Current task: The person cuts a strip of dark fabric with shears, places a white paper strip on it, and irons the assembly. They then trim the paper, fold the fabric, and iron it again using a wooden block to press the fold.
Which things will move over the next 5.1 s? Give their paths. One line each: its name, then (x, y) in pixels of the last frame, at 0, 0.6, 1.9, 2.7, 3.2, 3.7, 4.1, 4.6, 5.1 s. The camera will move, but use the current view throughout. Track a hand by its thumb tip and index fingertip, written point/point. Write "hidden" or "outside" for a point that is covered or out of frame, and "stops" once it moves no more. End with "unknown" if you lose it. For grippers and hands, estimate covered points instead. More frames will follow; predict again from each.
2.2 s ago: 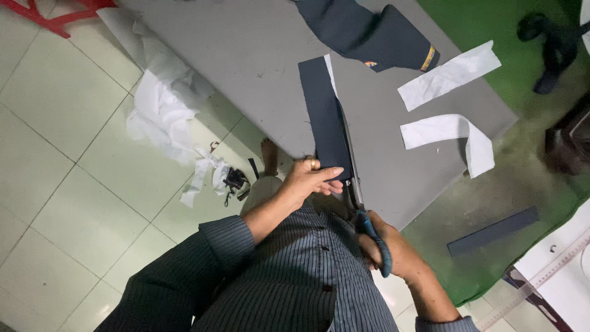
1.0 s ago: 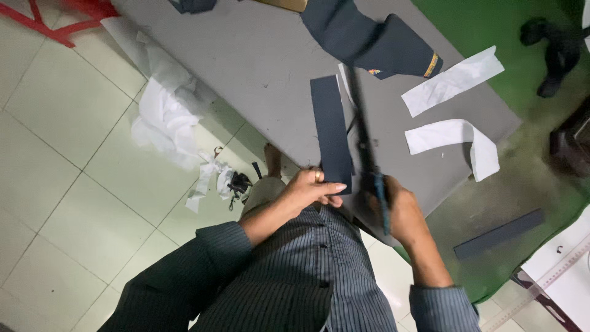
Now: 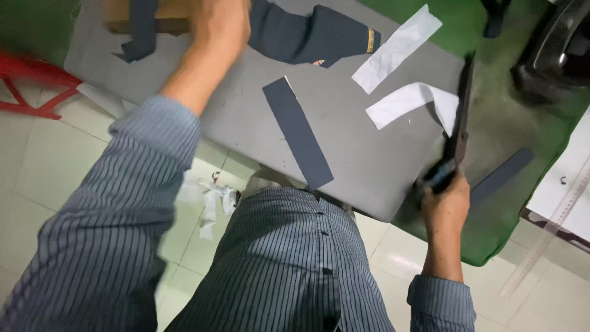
dark fabric strip with white backing: (298, 133) (324, 151) (314, 146) (312, 145) (310, 143) stops
right hand: (421, 182)/(453, 171) (319, 169)/(337, 146) (346, 162)/(355, 172) (345, 161)/(355, 170) (345, 161)/(355, 170) (345, 162)/(356, 170) (391, 150)/(399, 149) (339, 166)/(350, 167) (343, 163)/(350, 169)

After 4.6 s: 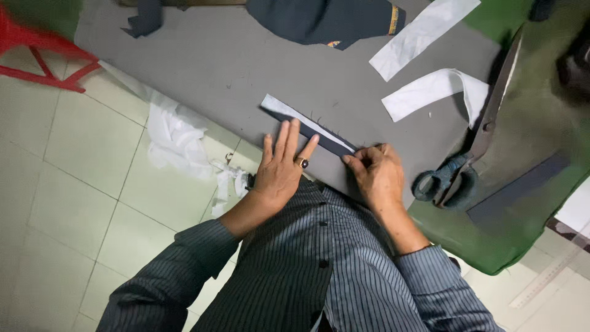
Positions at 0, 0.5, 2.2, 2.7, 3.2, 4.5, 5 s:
dark fabric strip with white backing: (311, 129) (314, 128) (318, 129) (313, 130) (312, 129) (262, 104) (262, 104)
black steam iron: (576, 65) (576, 65) hidden (496, 195) (373, 207) (320, 154) (306, 147)
left hand: (300, 159)/(321, 139) (323, 191)/(328, 144) (336, 196)/(348, 154) (335, 195)/(346, 154) (333, 191)/(345, 152) (277, 143)/(270, 102) (260, 126)/(256, 100)

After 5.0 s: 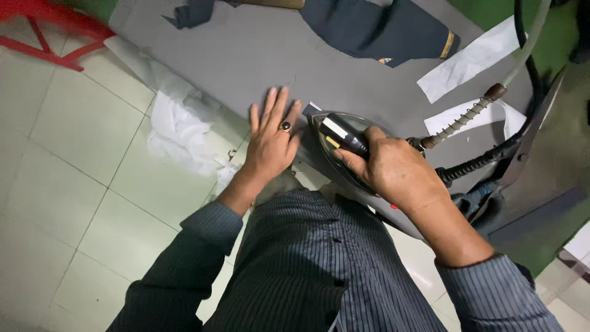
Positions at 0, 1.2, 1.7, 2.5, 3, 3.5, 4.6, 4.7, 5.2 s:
black steam iron: (364, 161) (346, 145) (356, 144) (358, 139) (349, 132) (362, 148) (398, 190) (401, 193) (405, 205)
wooden block: (267, 3) hidden hidden outside outside (302, 64) (306, 106) (309, 109) (317, 115)
left hand: (300, 132)/(300, 105) (395, 205)/(398, 187) (327, 186)/(327, 174) (265, 19)/outside outside (294, 93)/(307, 31) (311, 148)/(345, 126) (314, 150)/(349, 127) (323, 157)/(357, 134)
right hand: (345, 154)/(368, 145) (319, 134)/(350, 123) (331, 137)/(358, 126) (330, 158)/(359, 147) (322, 145)/(344, 135) (333, 157)/(354, 150) (378, 203)/(394, 204) (382, 207)/(398, 207) (391, 216)/(406, 220)

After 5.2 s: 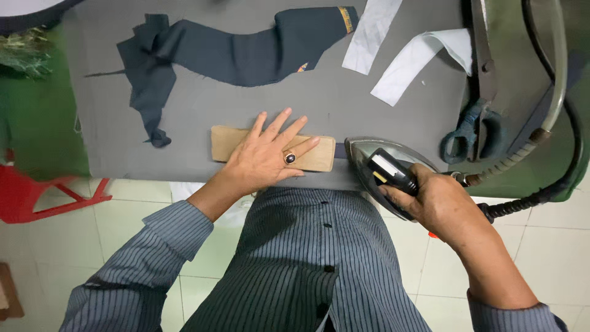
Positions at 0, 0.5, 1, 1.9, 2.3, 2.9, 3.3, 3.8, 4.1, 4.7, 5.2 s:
dark fabric strip with white backing: (340, 150) (340, 150) (340, 150) (340, 150) (340, 150) (340, 150) (340, 150) (302, 151) (296, 150) hidden hidden
black steam iron: (396, 178) (406, 182) (413, 186) (446, 211) (412, 189) (368, 162) (360, 159) (373, 152) (375, 157) (327, 153) (305, 158)
wooden block: (273, 149) (286, 149) (296, 150) (333, 152) (267, 153) (238, 155) (198, 124) (198, 124) (198, 124) (198, 124) (207, 111)
left hand: (304, 175)/(319, 140) (316, 176)/(334, 141) (328, 177)/(345, 141) (361, 179)/(384, 143) (300, 178)/(315, 143) (268, 177)/(280, 143) (254, 149)/(258, 125) (299, 189)/(291, 152) (293, 190)/(285, 151) (237, 149)/(228, 127) (232, 130)/(227, 84)
right hand: (388, 197)/(407, 191) (393, 194)/(414, 190) (400, 195)/(421, 189) (439, 208)/(450, 210) (392, 200)/(417, 199) (370, 186)/(371, 167) (359, 184)/(361, 166) (377, 168)/(387, 149) (375, 177)/(387, 158) (319, 179)/(321, 158) (288, 175)/(298, 159)

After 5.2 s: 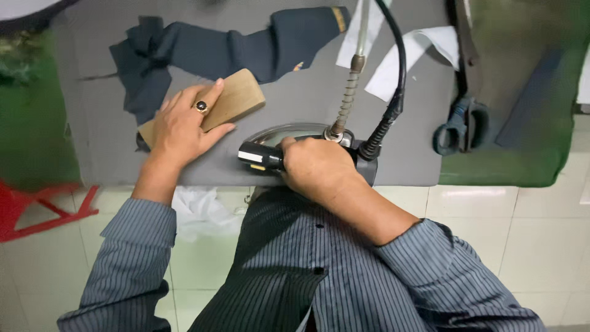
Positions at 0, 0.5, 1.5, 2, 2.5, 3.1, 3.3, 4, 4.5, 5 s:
black steam iron: (304, 154) (369, 159) (397, 170) (357, 161) (368, 161) (404, 167) (407, 167) (414, 170) (420, 174) (434, 184)
wooden block: (203, 111) (244, 149) (288, 154) (252, 153) (268, 153) (292, 152) (299, 152) (311, 150) (321, 149) (334, 149)
left hand: (229, 129)/(223, 83) (262, 167)/(271, 133) (313, 178)/(330, 142) (277, 175)/(291, 141) (296, 177)/(313, 143) (322, 179)/(338, 143) (328, 179)/(345, 143) (339, 177)/(357, 140) (349, 175)/(370, 138) (361, 175)/(383, 139)
right hand: (288, 171)/(297, 155) (356, 172)/(368, 156) (387, 147)/(395, 153) (334, 140)/(350, 146) (353, 135)/(368, 146) (402, 137)/(411, 153) (405, 138)/(413, 155) (415, 142)/(422, 158) (424, 147)/(430, 164) (436, 158)/(439, 177)

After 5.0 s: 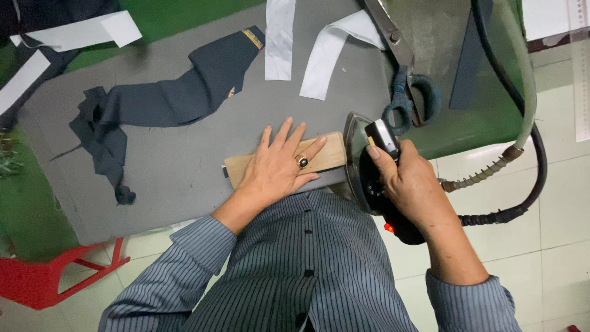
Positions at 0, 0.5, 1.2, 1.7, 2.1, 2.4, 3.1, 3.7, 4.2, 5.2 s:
black steam iron: (382, 172) (413, 193) (350, 177) (312, 167) (269, 169) (244, 175) (312, 171) (392, 182) (478, 6) outside
wooden block: (286, 160) (310, 155) (241, 173) (192, 190) (150, 194) (151, 195) (212, 181) (280, 166) (303, 155) (304, 156)
left hand: (319, 178)/(328, 139) (341, 171)/(352, 132) (274, 186)/(279, 150) (228, 200)/(225, 167) (184, 194)/(161, 164) (183, 195)/(159, 164) (243, 195)/(246, 163) (315, 180)/(319, 141) (342, 168)/(344, 126) (339, 169)/(343, 130)
right hand: (372, 148)/(390, 162) (416, 169)/(421, 185) (335, 166)/(355, 167) (279, 189)/(304, 173) (240, 200)/(264, 179) (214, 207)/(240, 185) (290, 181)/(318, 170) (376, 176)/(396, 186) outside outside

